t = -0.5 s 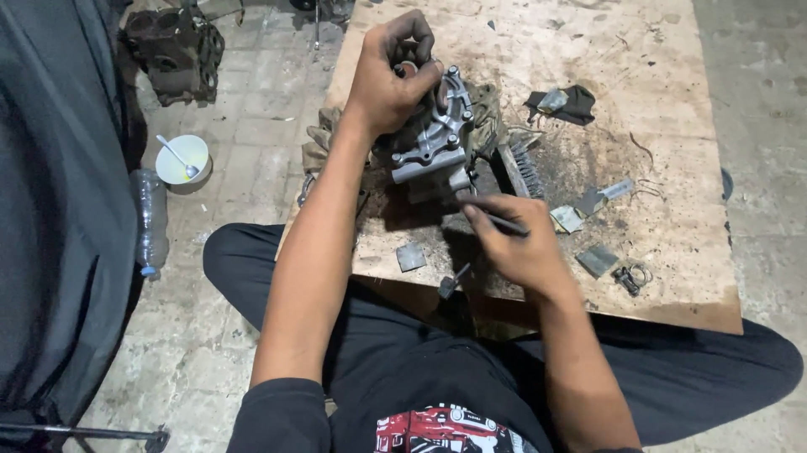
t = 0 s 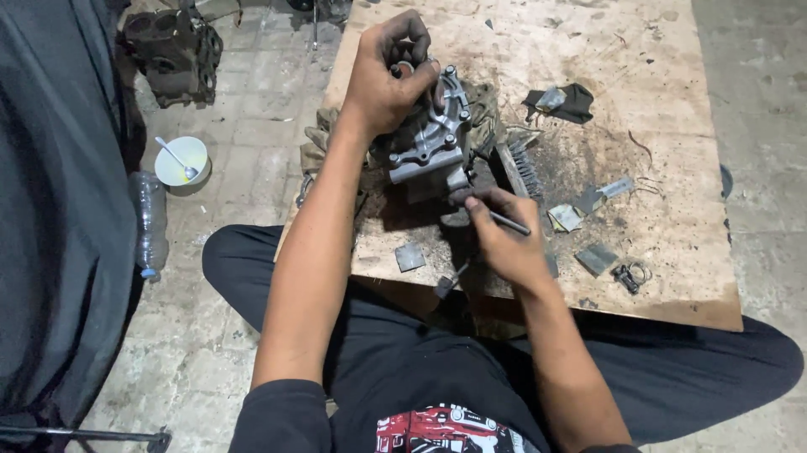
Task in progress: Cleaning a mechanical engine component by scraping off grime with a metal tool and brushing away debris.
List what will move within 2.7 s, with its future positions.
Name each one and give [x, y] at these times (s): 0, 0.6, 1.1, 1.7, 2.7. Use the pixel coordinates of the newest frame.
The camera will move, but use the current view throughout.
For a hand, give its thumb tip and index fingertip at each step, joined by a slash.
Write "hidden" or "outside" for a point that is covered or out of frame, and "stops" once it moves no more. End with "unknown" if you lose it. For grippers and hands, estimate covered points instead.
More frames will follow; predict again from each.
thin metal scraping tool: [502, 219] [520, 222] [519, 212] [525, 207] [520, 215]
right hand: [470, 206]/[462, 204] [478, 212]/[466, 209] [483, 205]/[466, 206] [498, 186]/[480, 188] [491, 193]/[470, 195]

